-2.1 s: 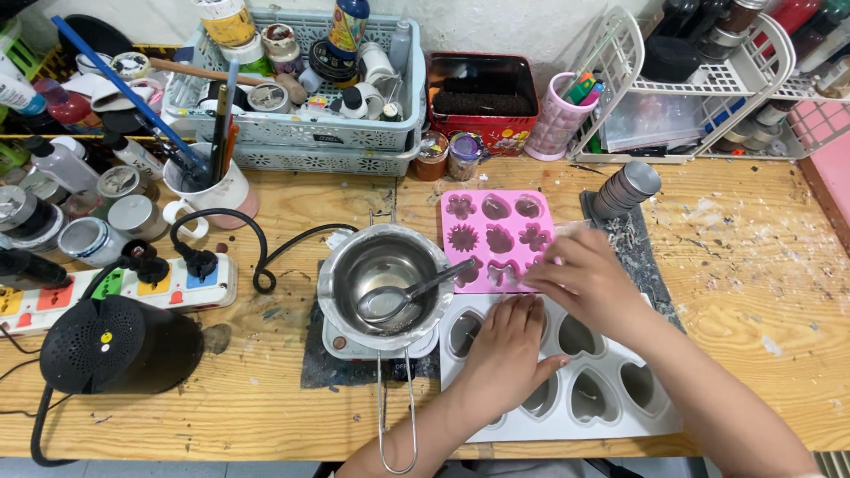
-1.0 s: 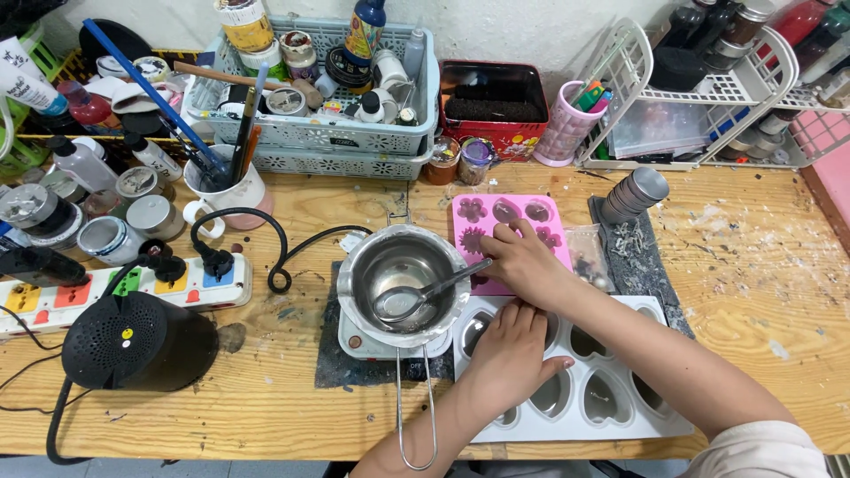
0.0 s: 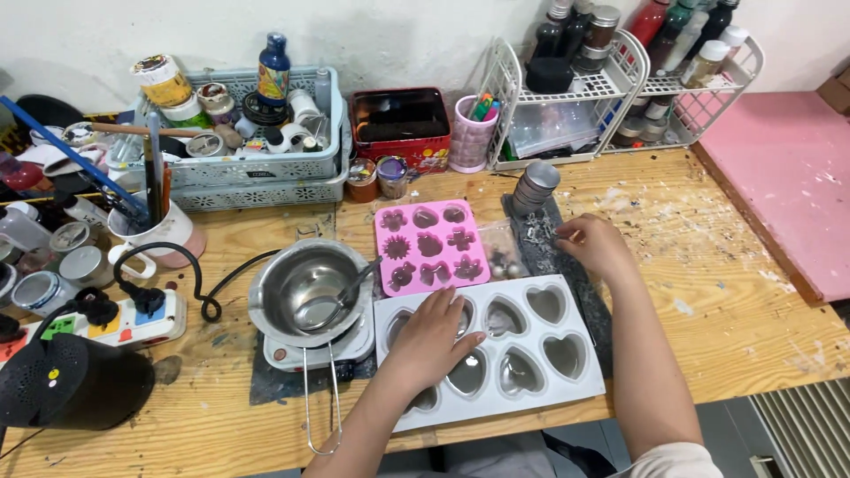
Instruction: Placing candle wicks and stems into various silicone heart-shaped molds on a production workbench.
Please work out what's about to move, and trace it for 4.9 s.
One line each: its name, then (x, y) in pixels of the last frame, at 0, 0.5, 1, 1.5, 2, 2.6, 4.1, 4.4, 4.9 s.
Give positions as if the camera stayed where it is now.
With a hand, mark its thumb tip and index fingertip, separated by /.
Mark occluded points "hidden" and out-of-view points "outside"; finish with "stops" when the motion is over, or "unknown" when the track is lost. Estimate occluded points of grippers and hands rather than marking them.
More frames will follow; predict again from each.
short candle wick: hidden (546, 249) (529, 232) (509, 247) (477, 286) (462, 261) (467, 267) stops
left hand: (481, 336)/(458, 295) (484, 327)/(475, 300) (483, 325)/(475, 297) (484, 312)/(475, 278) (471, 296)/(473, 279) (421, 307)/(429, 285) (425, 311)/(424, 276) (458, 308)/(456, 284) (518, 307)/(505, 273)
right hand: (561, 243)/(562, 231) (551, 255)/(552, 249) (531, 235)/(536, 232) (522, 244)/(521, 228) (490, 290)/(482, 283) (468, 269)/(466, 259) (520, 212)/(516, 195) (567, 232)/(568, 213) (558, 229)/(557, 223)

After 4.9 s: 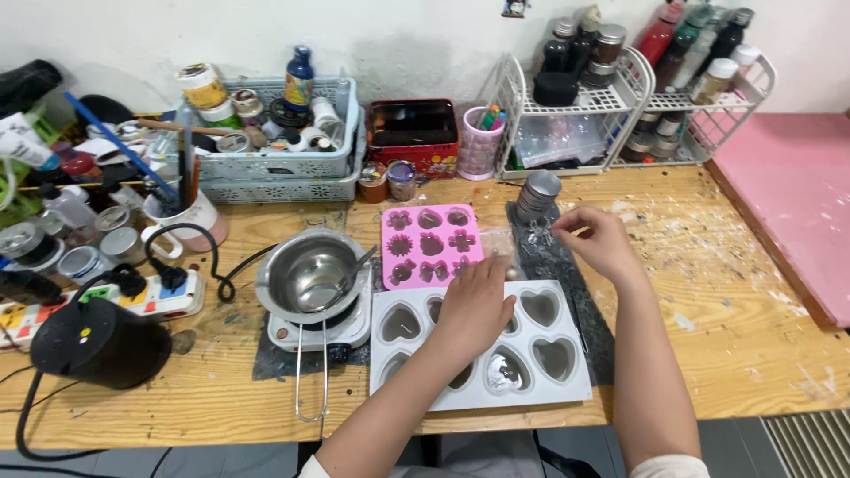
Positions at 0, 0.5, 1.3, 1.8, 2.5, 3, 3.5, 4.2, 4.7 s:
short candle wick: (552, 228) (476, 276) (444, 231) (404, 207) (399, 212) stops
left hand: (511, 303)/(501, 270) (464, 281)/(466, 269) (447, 302)/(434, 279) (451, 304)/(437, 285) (453, 307)/(438, 282) (452, 309)/(437, 282) (460, 315)/(444, 282) stops
right hand: (559, 234)/(558, 228) (491, 275)/(498, 271) (452, 237)/(452, 229) (405, 212)/(410, 206) (405, 217)/(406, 212) (404, 217)/(406, 211) (405, 210)/(407, 204) (412, 277)/(406, 268) (411, 267)/(407, 257)

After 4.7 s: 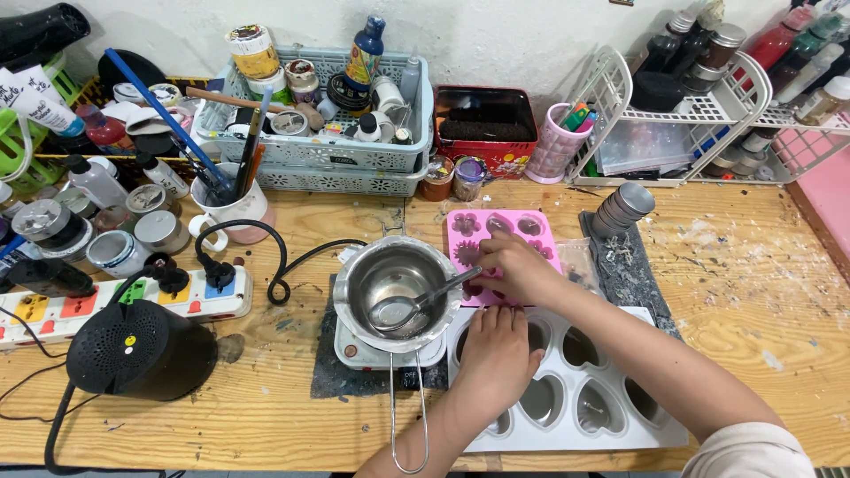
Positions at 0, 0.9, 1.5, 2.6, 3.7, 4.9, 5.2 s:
short candle wick: hidden hidden (648, 252) (602, 293) (556, 250) (538, 247) (539, 247)
left hand: (539, 354)/(516, 314) (540, 354)/(518, 308) (549, 356)/(526, 309) (598, 309)/(595, 288) (512, 330)/(519, 316) stops
right hand: (479, 286)/(474, 275) (590, 238)/(586, 230) (646, 261)/(645, 248) (605, 292)/(603, 284) (558, 253)/(577, 248) (540, 249)/(545, 243) (538, 249)/(549, 244)

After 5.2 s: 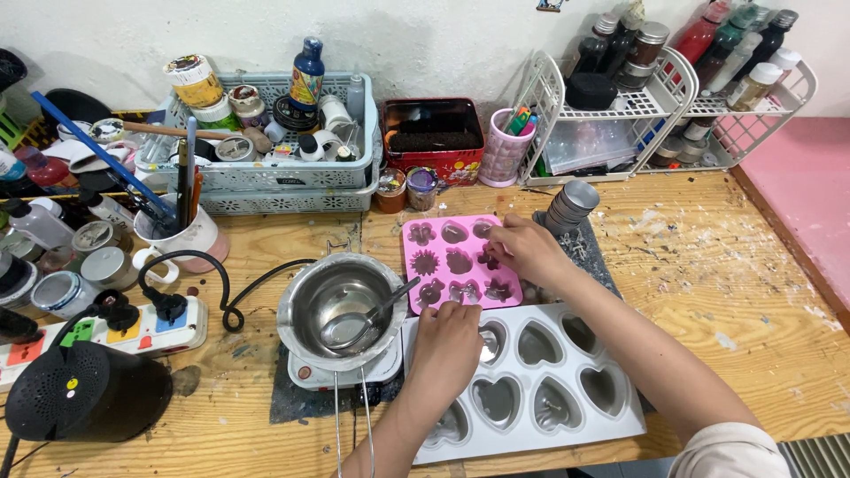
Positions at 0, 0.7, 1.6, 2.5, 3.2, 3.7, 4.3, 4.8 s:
short candle wick: hidden hidden (570, 250) (512, 326) (502, 300) (474, 260) (453, 251) (454, 251)
left hand: (474, 337)/(475, 316) (474, 337)/(473, 314) (475, 336)/(477, 310) (517, 341)/(518, 322) (494, 306)/(495, 284) (467, 326)/(454, 324) stops
right hand: (490, 252)/(499, 246) (549, 262)/(540, 249) (575, 267)/(573, 251) (530, 336)/(525, 327) (520, 301)/(522, 290) (479, 263)/(485, 250) (460, 258)/(461, 247) (462, 257)/(461, 247)

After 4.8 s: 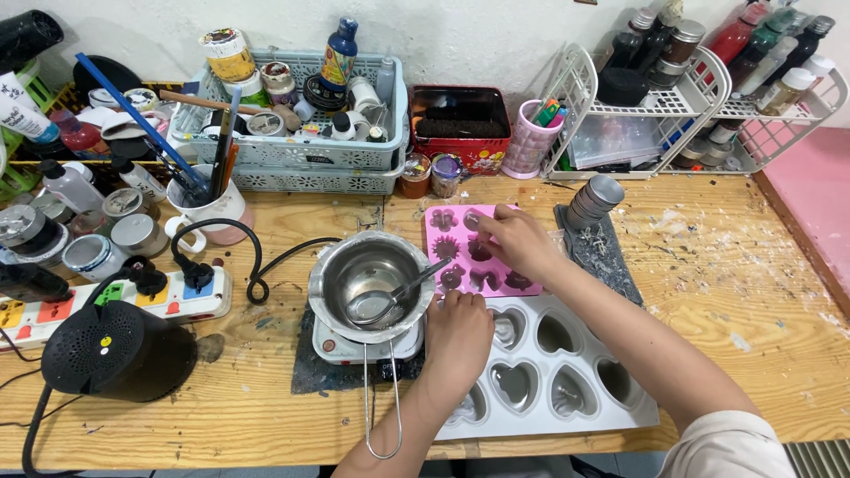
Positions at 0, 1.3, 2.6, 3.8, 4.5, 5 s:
short candle wick: hidden hidden (546, 408) (542, 468) (650, 444) (614, 388)
left hand: (489, 313)/(476, 311) (491, 317)/(478, 312) (542, 413)/(543, 394) (528, 476)/(529, 466) outside/(565, 461) (577, 476)/(585, 445)
right hand: (486, 246)/(486, 236) (519, 226)/(527, 214) (548, 421)/(545, 404) outside/(549, 467) (653, 456)/(653, 445) (624, 393)/(619, 383)

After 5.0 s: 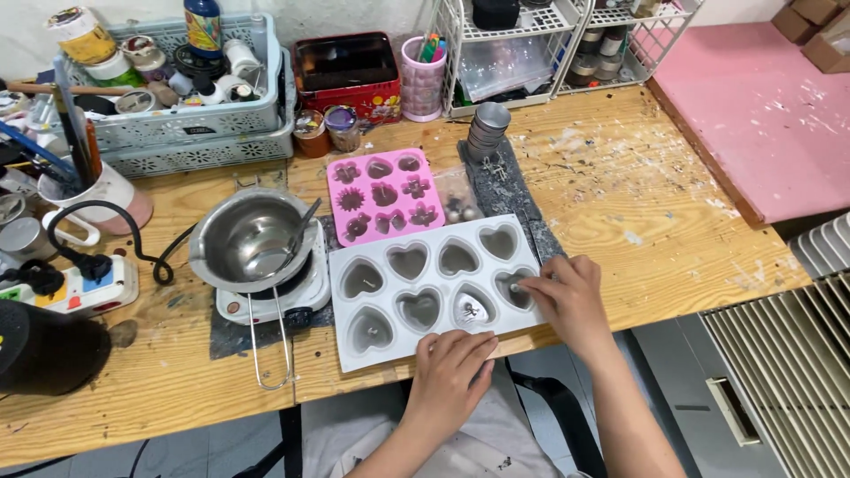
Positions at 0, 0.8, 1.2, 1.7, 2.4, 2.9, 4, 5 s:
short candle wick: hidden hidden hidden hidden (504, 153) (523, 158) (450, 247) (400, 183)
left hand: (491, 369)/(493, 341) (493, 365)/(495, 338) (491, 366)/(494, 340) (467, 336)/(467, 310) (460, 270)/(444, 245) (446, 270)/(432, 252) (440, 258)/(450, 247) (434, 274)/(397, 235)
right hand: (529, 291)/(523, 282) (519, 293)/(516, 284) (519, 291)/(518, 283) (553, 227)/(556, 219) (505, 155)/(508, 151) (524, 161)/(525, 157) (472, 253)/(463, 238) (410, 187)/(406, 175)

